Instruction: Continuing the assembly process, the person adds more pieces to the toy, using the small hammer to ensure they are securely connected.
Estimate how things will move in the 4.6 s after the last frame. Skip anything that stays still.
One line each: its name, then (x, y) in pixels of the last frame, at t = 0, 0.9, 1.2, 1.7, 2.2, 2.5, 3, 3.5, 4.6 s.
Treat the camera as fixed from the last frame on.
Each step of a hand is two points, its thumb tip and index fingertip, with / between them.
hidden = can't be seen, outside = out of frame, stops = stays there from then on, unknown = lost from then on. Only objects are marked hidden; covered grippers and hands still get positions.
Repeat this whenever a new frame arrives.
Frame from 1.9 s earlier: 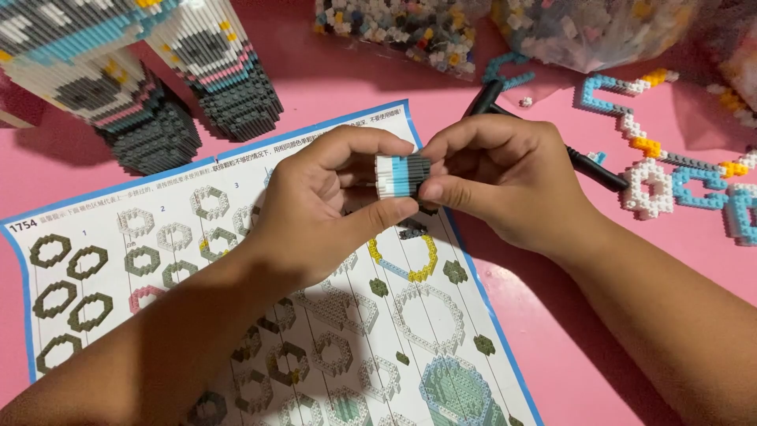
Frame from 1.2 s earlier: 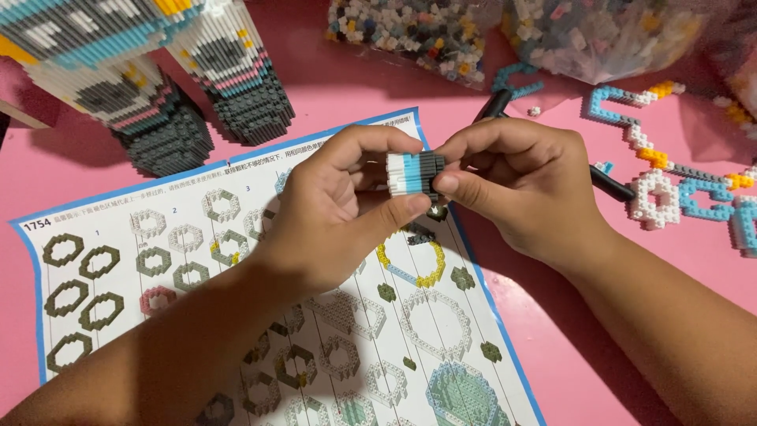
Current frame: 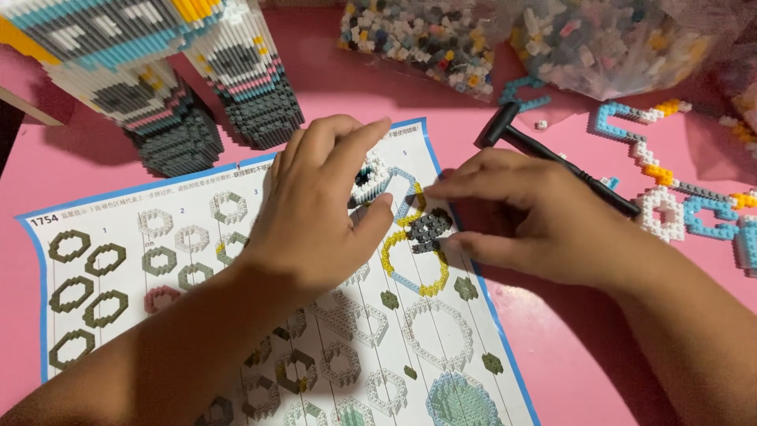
white and blue block cylinder: (368, 181) (372, 160) stops
small dark gray block plate: (427, 231) (436, 232) (439, 231) (438, 232) (438, 233) (439, 232) (439, 231) (439, 231) (426, 252)
left hand: (384, 196)/(383, 119) (401, 229)/(391, 260) (414, 242)/(408, 244) (414, 241)/(409, 246) (413, 240)/(408, 244) (413, 240)/(408, 245) (413, 240)/(408, 244) (415, 243)/(410, 243) (415, 269)/(404, 241)
right hand: (448, 245)/(421, 197) (449, 239)/(434, 222) (446, 238)/(428, 209) (444, 241)/(429, 214) (446, 239)/(431, 213) (445, 239)/(432, 214) (446, 239)/(434, 213) (445, 239)/(434, 215) (441, 265)/(424, 245)

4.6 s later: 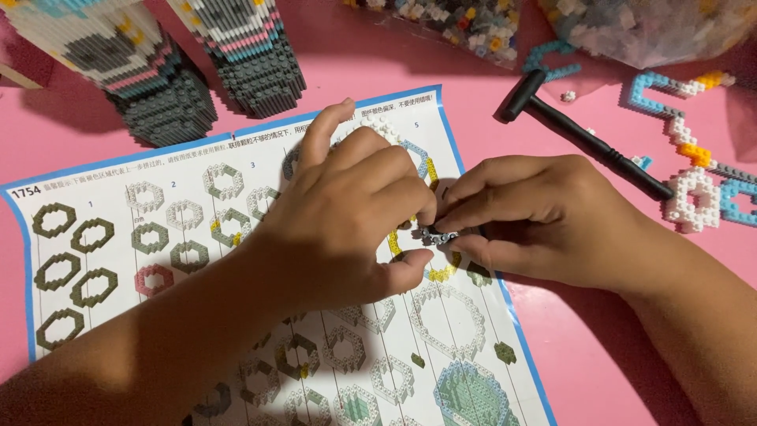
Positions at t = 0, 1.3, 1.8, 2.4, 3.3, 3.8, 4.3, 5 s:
white and blue block cylinder: (376, 129) hidden hidden (374, 134) (451, 177) (450, 179) (452, 181) (454, 193)
small dark gray block plate: (438, 235) (460, 195) (452, 213) (453, 232) stops
left hand: (423, 253)/(412, 222) (448, 195)/(435, 186) (428, 185)/(410, 76) (379, 153)/(382, 93) (458, 224)/(453, 140) (451, 221)/(450, 142) (455, 227)/(452, 143) (452, 237)/(453, 156)
right hand: (452, 249)/(434, 227) (468, 210)/(470, 185) (462, 225)/(468, 207) (505, 192)/(480, 200) (471, 223)/(470, 165) (476, 222)/(471, 165) (483, 210)/(471, 154) (491, 208)/(485, 161)

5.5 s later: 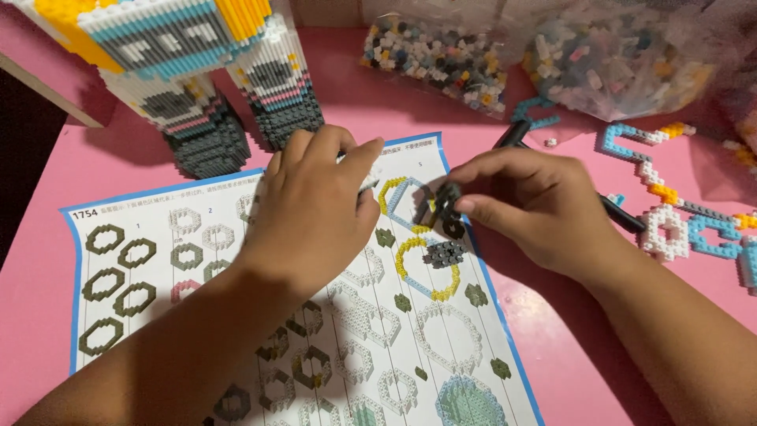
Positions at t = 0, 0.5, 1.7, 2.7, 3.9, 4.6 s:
white and blue block cylinder: (365, 179) (356, 166) stops
dark gray block ring: (447, 208) (446, 208) (428, 213) (446, 203) (450, 209) (453, 217)
left hand: (363, 192)/(376, 142) (406, 231)/(439, 209) (413, 231)/(408, 203) (434, 225)/(426, 186) (429, 217)/(436, 182) (447, 252)/(434, 212)
right hand: (461, 209)/(451, 178) (491, 217)/(455, 205) (454, 233)/(445, 191) (466, 224)/(469, 188) (477, 237)/(476, 196) (467, 235)/(474, 216)

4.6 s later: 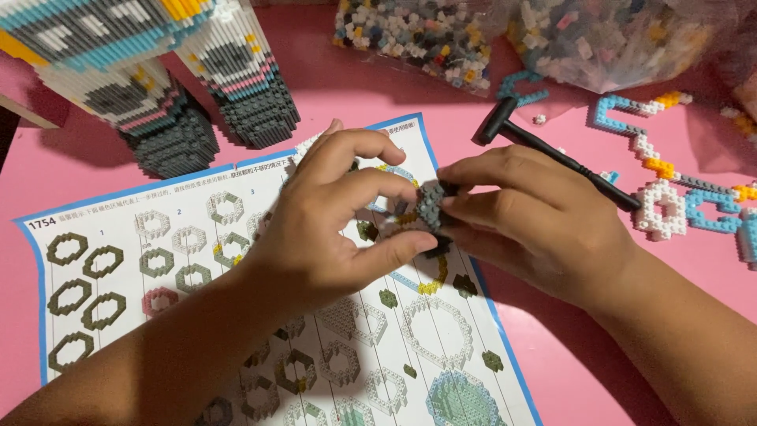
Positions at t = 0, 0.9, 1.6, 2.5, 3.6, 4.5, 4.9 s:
dark gray block ring: (431, 206) (465, 188) (454, 208) (452, 209) (448, 217) (447, 234) (446, 236)
left hand: (425, 243)/(410, 201) (426, 282)/(422, 228) (427, 271)/(411, 239) (423, 258)/(409, 235) (390, 241)/(411, 221) (394, 234)/(435, 229) (403, 235)/(431, 239)
right hand: (446, 224)/(453, 203) (466, 228)/(464, 160) (463, 247)/(447, 177) (451, 250)/(441, 183) (450, 257)/(435, 192) (447, 273)/(432, 215) (447, 277)/(434, 222)

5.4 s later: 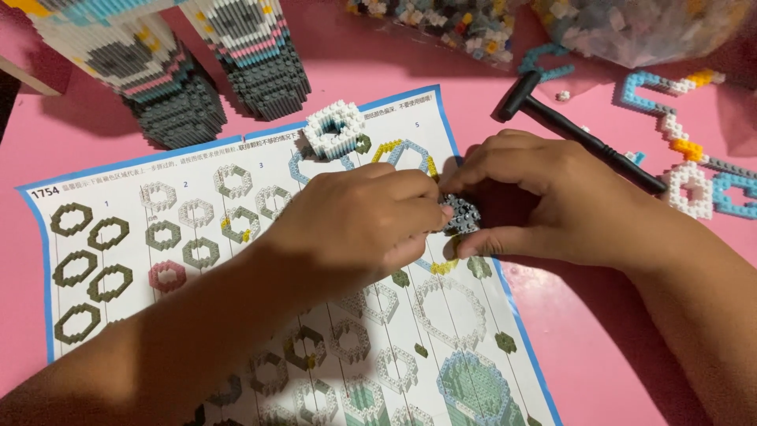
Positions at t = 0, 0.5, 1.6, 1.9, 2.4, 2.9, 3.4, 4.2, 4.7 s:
dark gray block ring: (460, 214) (467, 181) (468, 225) (462, 185) (465, 182) (463, 203) (457, 195) (469, 203) (464, 195)
small dark gray block plate: (461, 205) (471, 194) (472, 239) (465, 195) (466, 189) (466, 209) (458, 201) (468, 214) (468, 198)
left hand: (414, 232)/(440, 220) (434, 199)/(427, 139) (458, 258)/(462, 214) (449, 218)/(445, 176) (446, 193)/(450, 215) (444, 209)/(418, 246) (430, 190)/(441, 243) (468, 238)/(449, 190) (453, 211)/(442, 196)
right hand: (463, 266)/(443, 192) (467, 213)/(476, 144) (476, 232)/(487, 208) (486, 235)/(476, 156) (472, 191)/(477, 214) (475, 221)/(481, 236) (495, 224)/(475, 224) (474, 235)/(487, 172) (466, 229)/(472, 187)

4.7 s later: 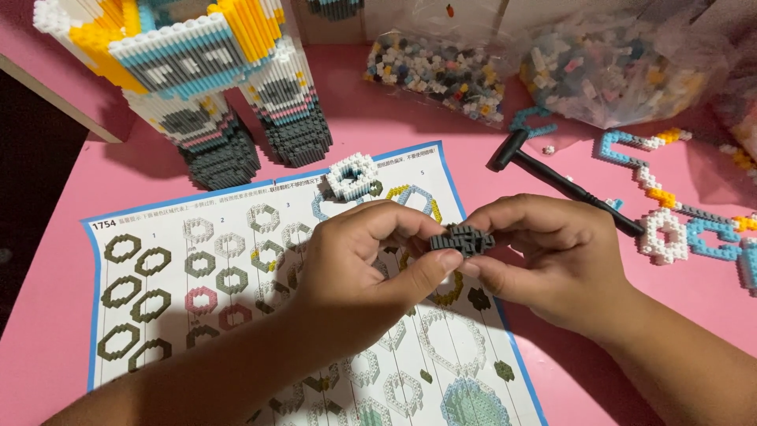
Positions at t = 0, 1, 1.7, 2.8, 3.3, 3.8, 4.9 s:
dark gray block ring: (461, 241) (456, 236) (455, 211) (472, 256) (463, 232) (458, 241) (447, 285)
small dark gray block plate: (465, 244) (453, 244) (455, 218) (475, 263) (464, 239) (458, 248) (447, 290)
left hand: (452, 256)/(442, 242) (454, 258)/(442, 230) (434, 235)/(430, 223) (433, 261)/(444, 246) (428, 266)/(440, 201) (428, 252)/(449, 234) (369, 200)/(358, 142)
right hand: (465, 271)/(469, 234) (480, 242)/(469, 208) (474, 214)/(470, 216) (480, 249)/(478, 230) (484, 227)/(487, 211) (476, 256)/(463, 183) (473, 235)/(448, 212)

